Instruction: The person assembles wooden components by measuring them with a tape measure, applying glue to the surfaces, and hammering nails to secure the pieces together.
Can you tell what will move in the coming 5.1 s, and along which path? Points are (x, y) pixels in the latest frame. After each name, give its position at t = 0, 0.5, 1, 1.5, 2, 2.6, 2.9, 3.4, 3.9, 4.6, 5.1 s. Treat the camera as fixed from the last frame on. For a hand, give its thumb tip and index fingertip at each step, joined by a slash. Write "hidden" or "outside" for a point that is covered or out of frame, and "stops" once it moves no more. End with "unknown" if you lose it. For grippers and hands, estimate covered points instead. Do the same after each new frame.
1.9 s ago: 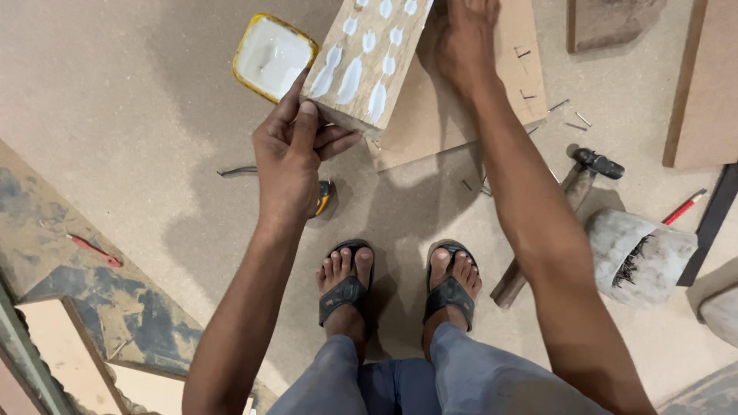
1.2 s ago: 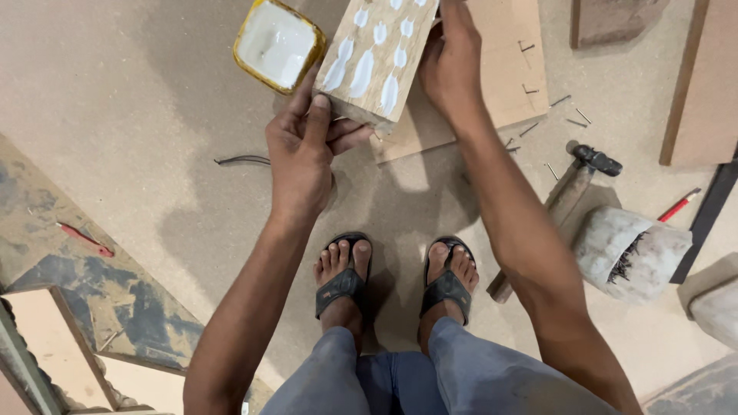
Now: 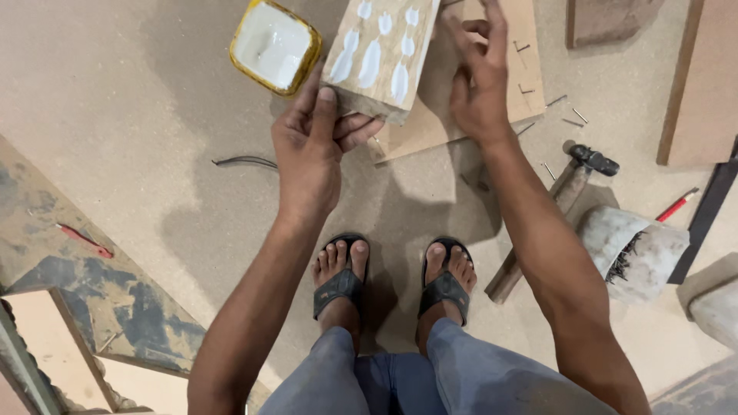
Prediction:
pale wooden block with glue dabs: (384, 40) (378, 47) (389, 43) (389, 41) (389, 52) (403, 62) (425, 70) (454, 66) (401, 56) (339, 45) (339, 45)
yellow glue tub: (276, 46) (276, 46) (276, 46) (276, 46) (276, 46) (276, 46) (276, 46) (276, 46) (292, 62) (219, 71) (219, 71)
MDF panel with nails: (444, 75) (444, 75) (444, 75) (444, 75) (444, 75) (444, 75) (444, 75) (444, 75) (444, 75) (444, 75) (487, 78)
left hand: (329, 92)/(328, 61) (330, 98)/(327, 69) (336, 104)/(334, 76) (334, 101)/(333, 74) (342, 113)/(339, 85) (365, 147)/(366, 121) (409, 177)/(401, 142) (388, 169)/(351, 130) (322, 106)/(238, 74) (381, 190)/(356, 155) (418, 147)/(393, 122)
right hand: (469, 68)/(448, 19) (440, 70)/(429, 15) (456, 60)/outside (472, 55)/(459, 6) (444, 100)/(434, 48) (444, 118)/(461, 81) (403, 88)/(473, 21) (438, 76)/(465, 27) unknown

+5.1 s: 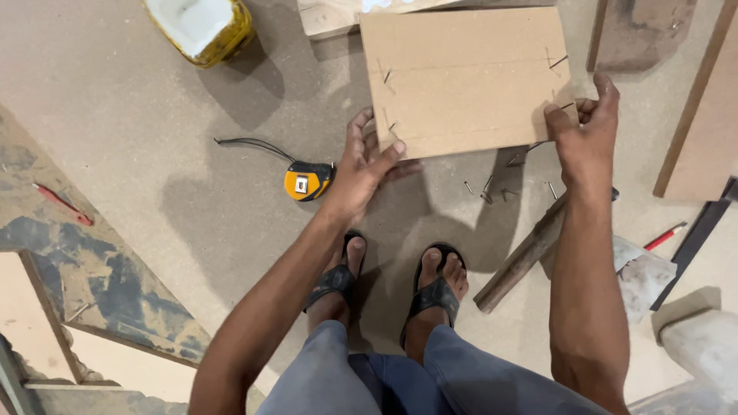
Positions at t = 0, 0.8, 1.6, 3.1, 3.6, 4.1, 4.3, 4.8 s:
MDF panel with nails: (467, 81) outside outside outside (424, 1) (430, 4) (435, 5) (440, 7)
left hand: (401, 143)/(380, 113) (405, 55)/(413, 48) (399, 52)/(411, 50) (389, 54)/(401, 53) stops
right hand: (554, 113)/(601, 75) (520, 25)/(520, 23) (512, 17)/(512, 17) (500, 19)/(507, 15) (498, 22)/(505, 15) stops

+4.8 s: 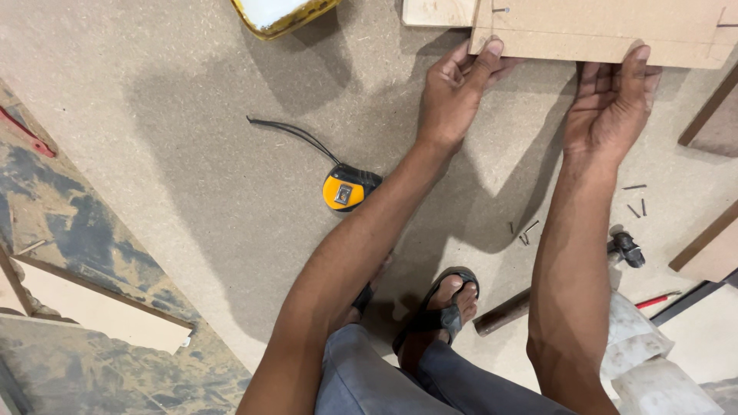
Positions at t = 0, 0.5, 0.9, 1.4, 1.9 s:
MDF panel with nails: (602, 25) (605, 29) (605, 31) (609, 32) (637, 88)
left hand: (497, 49)/(500, 41) (499, 50)/(501, 43) (499, 53)/(500, 45) (502, 47)/(503, 39) (440, 163)/(430, 130)
right hand: (639, 58)/(645, 39) (639, 58)/(629, 46) (636, 58)/(626, 46) (640, 56)/(630, 41) (581, 129)/(567, 124)

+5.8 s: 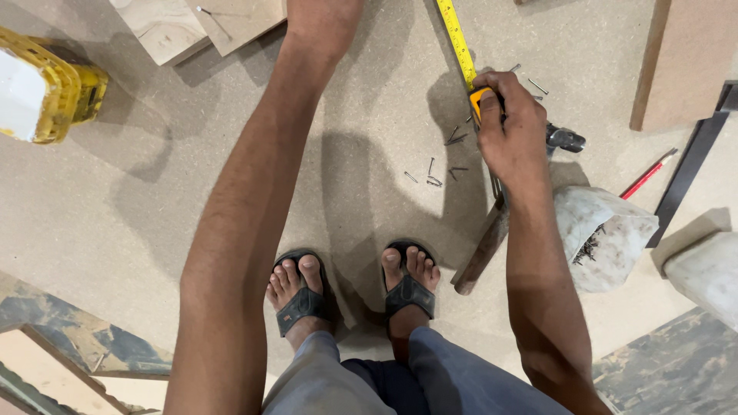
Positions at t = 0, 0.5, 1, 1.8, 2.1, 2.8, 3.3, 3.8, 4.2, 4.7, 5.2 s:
MDF panel with nails: (240, 18) (240, 18) (240, 18) (240, 18) (240, 18) (165, 69) (96, 98) (3, 138) stops
yellow and black tape measure: (485, 104) (485, 103) (486, 125) (291, 221) (284, 231) stops
ball-peen hammer: (494, 236) (494, 236) (494, 236) (494, 236) (494, 236) (473, 188) (402, 169) (308, 149) (269, 134) (255, 133) (264, 124)
right hand: (490, 93)/(481, 80) (491, 93)/(481, 80) (497, 111)/(489, 97) (328, 205)/(321, 170) (502, 199)/(546, 177) (491, 194)/(533, 161) (437, 176)/(463, 136) (365, 190)/(370, 164) (340, 176)/(350, 160) (335, 152)/(345, 135) (339, 150)/(351, 133)

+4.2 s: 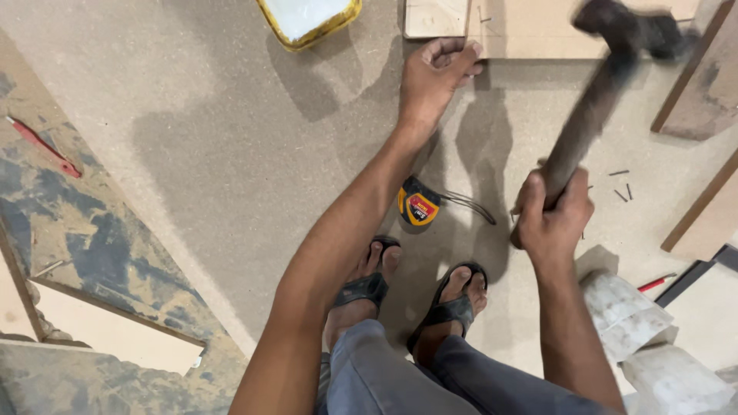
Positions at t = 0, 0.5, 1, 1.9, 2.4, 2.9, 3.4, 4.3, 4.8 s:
ball-peen hammer: (585, 121) (551, 113) (553, 111) (536, 101) (532, 99) (528, 97) (531, 94) (528, 94) (668, 124)
right hand: (532, 177)/(542, 169) (530, 158)/(545, 148) (530, 158)/(545, 150) (523, 152)/(542, 143) (520, 153)/(540, 145) (518, 151)/(538, 141) (517, 153)/(537, 143) (516, 154)/(533, 145) (570, 181)/(578, 174)

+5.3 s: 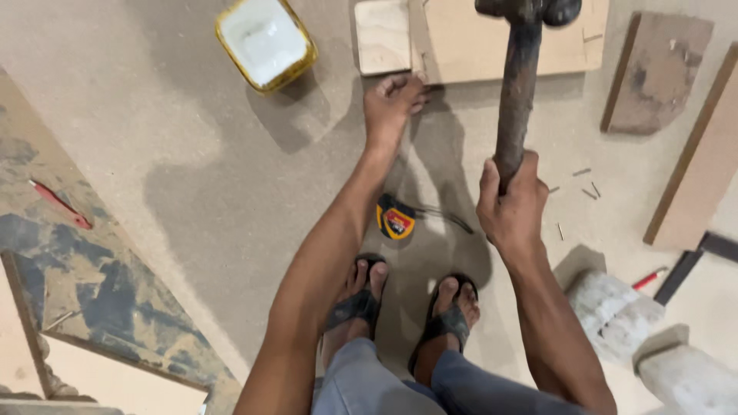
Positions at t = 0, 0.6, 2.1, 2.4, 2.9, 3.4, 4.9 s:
ball-peen hammer: (515, 104) (522, 122) (574, 223) (483, 162) (563, 186) (473, 152) (573, 211)
left hand: (419, 77)/(420, 78) (406, 107)/(400, 94) (287, 396)/(290, 376) (355, 202)/(356, 175) (367, 124)/(382, 80) (366, 122)/(377, 78) (363, 111)/(375, 68)
right hand: (489, 167)/(505, 165) (496, 168)/(500, 170) (547, 248)/(558, 237) (476, 201)/(483, 187) (491, 208)/(499, 199) (475, 186)/(485, 183) (484, 208)/(481, 209)

